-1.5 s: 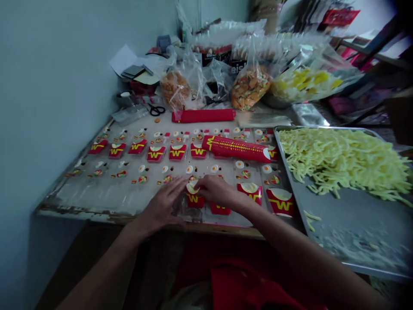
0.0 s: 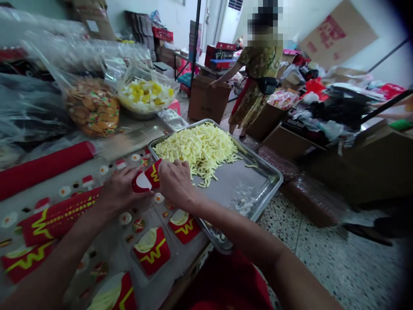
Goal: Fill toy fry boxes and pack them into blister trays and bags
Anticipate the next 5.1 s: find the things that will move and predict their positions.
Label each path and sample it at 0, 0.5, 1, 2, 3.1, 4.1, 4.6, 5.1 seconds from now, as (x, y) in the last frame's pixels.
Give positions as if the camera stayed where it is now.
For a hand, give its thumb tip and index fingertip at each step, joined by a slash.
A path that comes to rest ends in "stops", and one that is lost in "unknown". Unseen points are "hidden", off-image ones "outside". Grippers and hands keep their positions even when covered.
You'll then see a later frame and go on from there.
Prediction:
red toy fry box: (147, 179) (159, 187) (179, 185) (194, 185) (225, 183) (226, 188) (224, 191) (227, 186)
left hand: (153, 191)/(146, 166) (167, 193)/(157, 167) (188, 194)/(174, 162) (202, 192)/(189, 167) (226, 193)/(224, 172) (228, 198)/(224, 175) (227, 203)/(226, 180) (237, 198)/(228, 169)
right hand: (158, 181)/(160, 177) (231, 176)/(214, 176) (234, 178)/(230, 175) (257, 177)/(255, 176) (242, 172)/(242, 172) (250, 169)/(248, 167) (228, 198)/(226, 202) (252, 186)/(246, 179)

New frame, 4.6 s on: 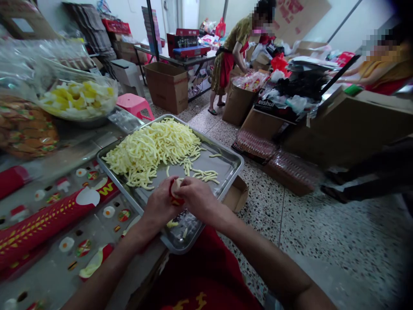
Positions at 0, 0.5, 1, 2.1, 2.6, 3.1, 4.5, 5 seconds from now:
red toy fry box: (176, 190) (177, 185) (182, 193) (162, 198) (168, 196) (144, 214) hidden hidden
left hand: (182, 202)/(179, 178) (189, 195)/(179, 166) (187, 199)/(179, 174) (173, 206)/(165, 176) (176, 203)/(170, 180) (165, 214)/(148, 187) outside outside
right hand: (180, 197)/(179, 201) (210, 178)/(204, 172) (212, 182)/(211, 178) (199, 182)/(198, 184) (174, 195)/(171, 200) (163, 197)/(166, 195) outside (69, 208)/(81, 206)

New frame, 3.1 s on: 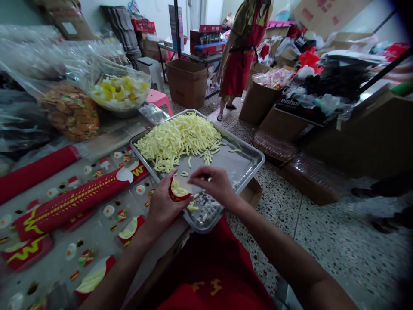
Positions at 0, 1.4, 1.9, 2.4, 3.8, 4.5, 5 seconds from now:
red toy fry box: (179, 189) outside outside stops
red toy fry box: hidden hidden hidden (113, 178) (202, 167) (195, 164) (190, 165)
left hand: (191, 195)/(178, 170) outside (44, 269)/(46, 251) (121, 187)/(113, 164) (204, 178)/(196, 162) (202, 172)/(195, 152) (197, 174)/(191, 151)
right hand: (192, 179)/(194, 178) outside (114, 180)/(121, 180) (125, 175)/(128, 175) (206, 156)/(205, 156) (216, 150)/(210, 147) (222, 157)/(220, 149)

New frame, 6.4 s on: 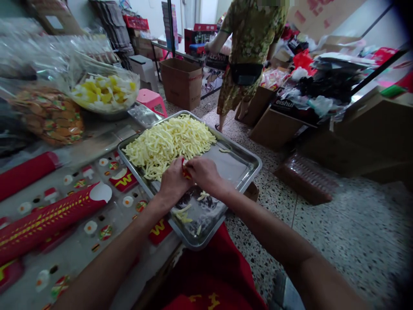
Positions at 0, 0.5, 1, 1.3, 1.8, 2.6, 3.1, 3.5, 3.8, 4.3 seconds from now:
red toy fry box: (186, 170) (171, 160) (166, 173) (174, 186) (156, 192) hidden outside hidden hidden hidden
red toy fry box: hidden hidden hidden hidden hidden hidden hidden hidden (96, 200) (107, 183)
long stack of nested red fry boxes with yellow logos: (50, 222) (50, 222) (50, 222) (50, 222) (50, 222) (50, 222) (50, 222) (50, 222) (64, 219) (42, 225)
left hand: (193, 175)/(185, 157) (183, 163)/(170, 141) (175, 182)/(160, 158) (179, 195)/(173, 169) (164, 195)/(151, 173) unknown
right hand: (190, 168)/(188, 170) (171, 155)/(162, 148) (203, 192)/(194, 188) (198, 183)/(197, 181) (156, 189)/(153, 188) unknown

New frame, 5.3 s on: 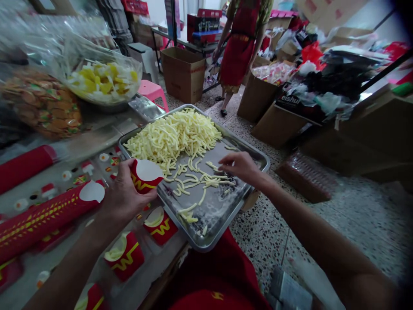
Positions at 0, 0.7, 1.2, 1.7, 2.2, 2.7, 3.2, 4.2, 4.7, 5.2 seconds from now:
red toy fry box: hidden (182, 193) (176, 193) (182, 192) (191, 197) (178, 211) (160, 194) (183, 202) (190, 175) (161, 158)
right hand: (220, 166)/(218, 163) (212, 187)/(211, 185) (216, 193)/(216, 191) (216, 188)/(215, 191) (195, 200)/(194, 202) (189, 217)/(183, 222) (209, 172)/(211, 171) (234, 185)/(234, 189) (198, 179)/(194, 182) (181, 161)/(177, 153)

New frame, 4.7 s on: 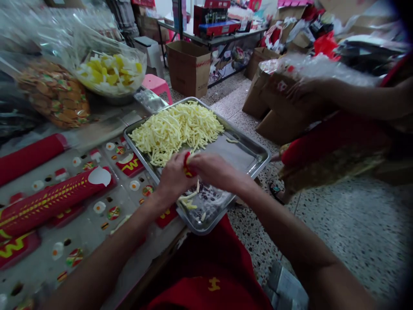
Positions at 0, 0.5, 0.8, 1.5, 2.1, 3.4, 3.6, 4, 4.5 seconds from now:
red toy fry box: (189, 164) (162, 147) (154, 149) (165, 174) (131, 200) outside hidden hidden hidden
left hand: (195, 175)/(190, 152) (172, 155)/(156, 131) (165, 159)/(149, 133) (171, 185)/(162, 156) (143, 201)/(126, 182) unknown
right hand: (196, 168)/(193, 171) (180, 149)/(176, 142) (190, 174)/(188, 176) (200, 181)/(196, 181) (135, 200)/(133, 202) outside unknown

